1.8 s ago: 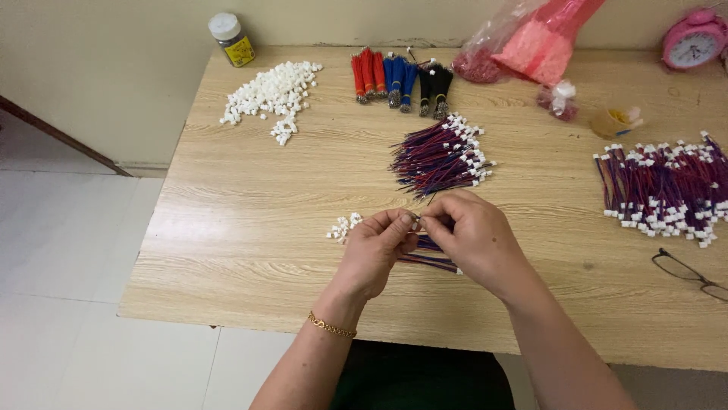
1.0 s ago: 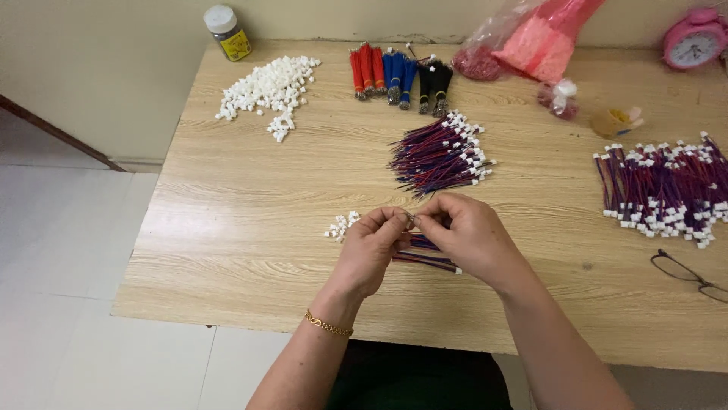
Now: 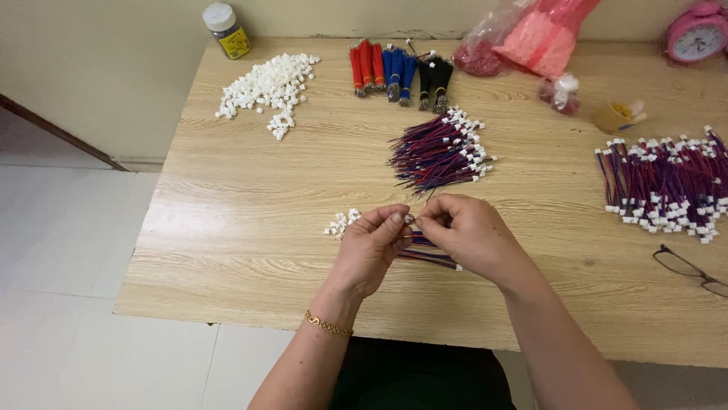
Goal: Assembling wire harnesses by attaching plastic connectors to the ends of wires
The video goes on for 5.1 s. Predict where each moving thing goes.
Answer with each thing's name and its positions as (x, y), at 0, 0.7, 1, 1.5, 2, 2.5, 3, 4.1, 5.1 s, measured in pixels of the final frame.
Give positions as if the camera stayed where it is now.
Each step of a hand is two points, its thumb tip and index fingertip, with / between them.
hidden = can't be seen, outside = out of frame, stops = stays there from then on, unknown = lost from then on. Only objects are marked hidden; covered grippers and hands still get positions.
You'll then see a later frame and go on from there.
three-wire harness with white connector: (420, 219) (418, 222) (420, 222) (421, 223) (420, 224) (419, 224) (417, 219) (416, 198) (421, 202)
left hand: (399, 216)/(405, 210) (396, 219)/(405, 213) (400, 220)/(407, 215) (404, 222)/(404, 210) (402, 221)/(407, 216) (402, 223)/(407, 217) (405, 220)/(409, 213) (399, 198)/(404, 192) (401, 200)/(409, 196)
right hand: (421, 229)/(422, 228) (420, 228)/(422, 231) (419, 226)/(423, 229) (420, 226)/(428, 225) (422, 224)/(424, 229) (419, 228)/(424, 230) (420, 222)/(422, 225) (420, 198)/(413, 197) (431, 204)/(434, 209)

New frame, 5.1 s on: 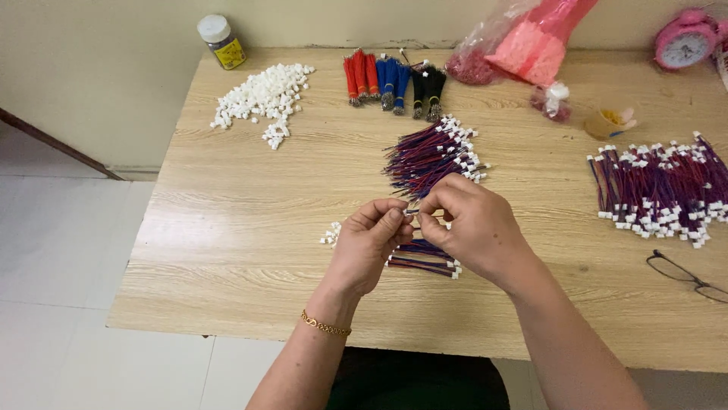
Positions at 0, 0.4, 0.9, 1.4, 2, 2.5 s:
black-framed eyeglasses: (692, 280) (692, 280) (692, 280) (692, 280) (712, 283) (547, 356)
small bundle of finished wire harnesses: (421, 255) (421, 255) (419, 244) (426, 244) (438, 247) (438, 247)
left hand: (396, 210)/(403, 205) (404, 212)/(408, 207) (391, 233)/(393, 228) (375, 252)/(379, 244) (389, 264)/(392, 258) (439, 299)/(452, 261)
right hand: (425, 215)/(429, 219) (420, 213)/(427, 214) (419, 267)/(428, 224) (433, 254)/(436, 234) (658, 260)/(663, 266) outside

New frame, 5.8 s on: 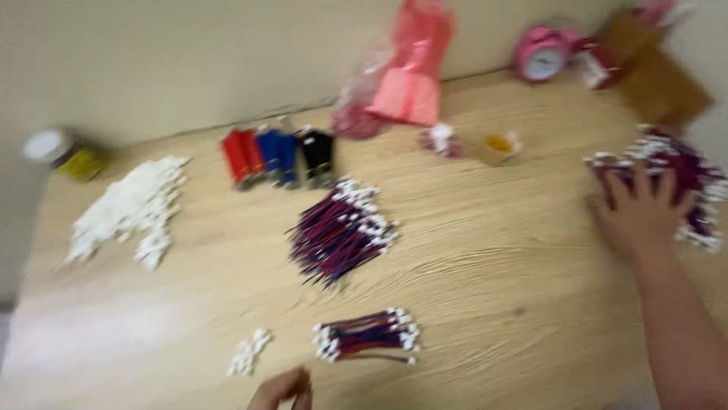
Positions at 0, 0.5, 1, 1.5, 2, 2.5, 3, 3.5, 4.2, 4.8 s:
large pile of finished wire harnesses: (665, 182) (612, 235) stops
small bundle of finished wire harnesses: (366, 336) (366, 336) (362, 339) (355, 344) (483, 245) (449, 207) (453, 216) stops
left hand: (308, 387)/(302, 369) (317, 365)/(313, 344) (348, 357)/(341, 331) (353, 355)/(342, 336) (335, 382)/(317, 342) (340, 378)/(323, 344) (337, 380)/(321, 348) (328, 382)/(319, 352) (320, 384)/(312, 353) (336, 282)/(347, 266)
right hand: (592, 196)/(608, 173) (384, 258)/(384, 249) (377, 262)/(381, 252) (347, 359)/(348, 315) (492, 260)/(493, 243) (444, 219)/(462, 201) (382, 262)/(391, 244) (383, 271)/(382, 251) (379, 271)/(380, 250) (354, 264)/(360, 238)

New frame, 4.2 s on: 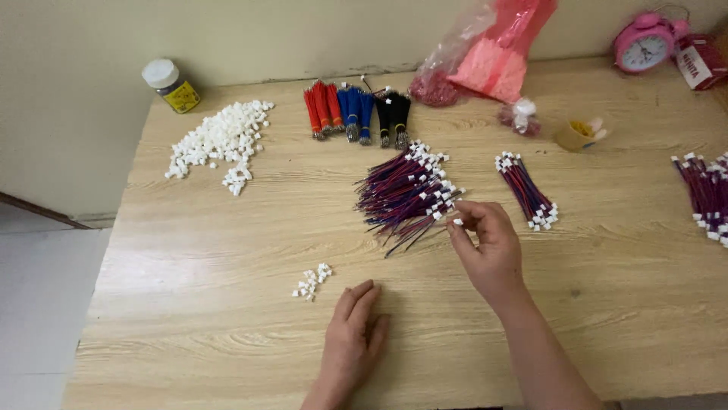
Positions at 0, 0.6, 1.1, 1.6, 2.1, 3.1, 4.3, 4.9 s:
three-wire harness with white connector: (433, 229) (429, 214) (436, 215) (409, 234) (409, 235) (407, 240) (398, 248) (402, 252)
small white plastic connector: hidden hidden hidden hidden hidden hidden (361, 254) (384, 259)
left hand: (382, 318)/(378, 289) (421, 222)/(431, 212) (405, 230)/(411, 227) (391, 247)/(394, 245) (394, 241)/(396, 237) (394, 256)/(394, 248) (362, 260)/(358, 248) (383, 260)/(383, 250)
right hand: (453, 225)/(457, 206) (438, 210)/(448, 186) (458, 197)/(452, 201) (411, 237)/(404, 220) (411, 237)/(409, 241) (412, 250)/(407, 247) (397, 260)/(396, 256) (397, 260)/(399, 262)

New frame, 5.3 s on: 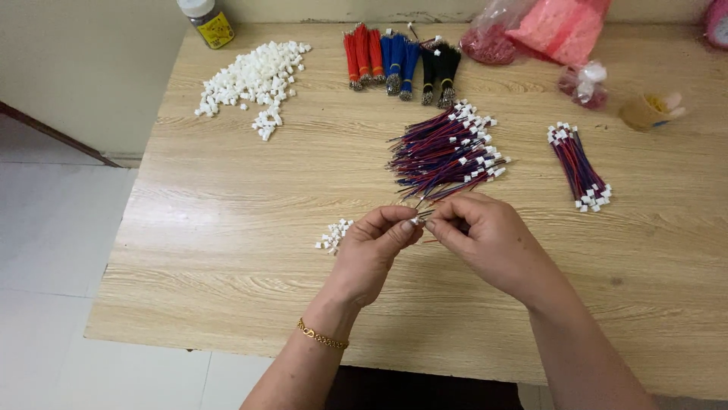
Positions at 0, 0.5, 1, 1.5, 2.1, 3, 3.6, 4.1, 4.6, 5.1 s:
three-wire harness with white connector: (436, 216) (437, 213) (439, 209) (440, 208) (442, 207) (446, 212) (445, 213) (438, 205) (439, 205) (431, 195)
small white plastic connector: (414, 221) (420, 220) (420, 212) (421, 209) (424, 209) (427, 214) (428, 214) (423, 206) (425, 208) (413, 193)
left hand: (411, 223)/(412, 213) (419, 222)/(421, 210) (417, 214)/(418, 203) (415, 212)/(418, 201) (419, 212)/(420, 201) (423, 215)/(425, 203) (420, 217)/(423, 205) (420, 207)/(423, 197) (422, 206)/(426, 195) (408, 195)/(412, 185)
right hand: (432, 226)/(431, 227) (436, 215)/(439, 221) (441, 216)/(438, 224) (440, 215)/(439, 223) (441, 214)/(441, 222) (443, 215)/(450, 220) (441, 214)/(447, 219) (436, 210)/(434, 212) (436, 207)/(437, 212) (431, 212)/(426, 207)

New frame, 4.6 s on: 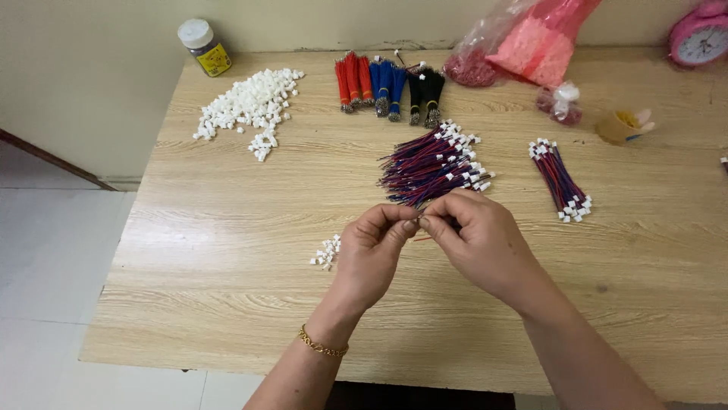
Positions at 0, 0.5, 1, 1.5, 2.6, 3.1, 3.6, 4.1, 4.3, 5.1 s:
three-wire harness with white connector: (427, 218) (419, 209) (424, 213) (424, 212) (429, 261) stops
small white plastic connector: (414, 221) (403, 208) (408, 213) (413, 215) hidden hidden hidden hidden hidden hidden
three-wire harness with white connector: hidden hidden hidden hidden (442, 213) (450, 211) (448, 211) (429, 207) (425, 210) (421, 204)
left hand: (411, 220)/(415, 209) (398, 209)/(401, 200) (405, 215)/(408, 205) (410, 219)/(411, 207) (409, 242)/(409, 216) (439, 219)/(446, 208) (425, 218)/(431, 215) (417, 215)/(421, 220) (418, 216)/(424, 212) (412, 202)/(410, 197)
right hand: (424, 219)/(425, 224) (418, 224)/(414, 220) (425, 217)/(428, 219) (424, 213)/(425, 214) (468, 211)/(466, 203) (456, 212)/(451, 206) (466, 210)/(458, 203) (434, 206)/(435, 194) (428, 209)/(424, 212) (423, 199)/(415, 197)

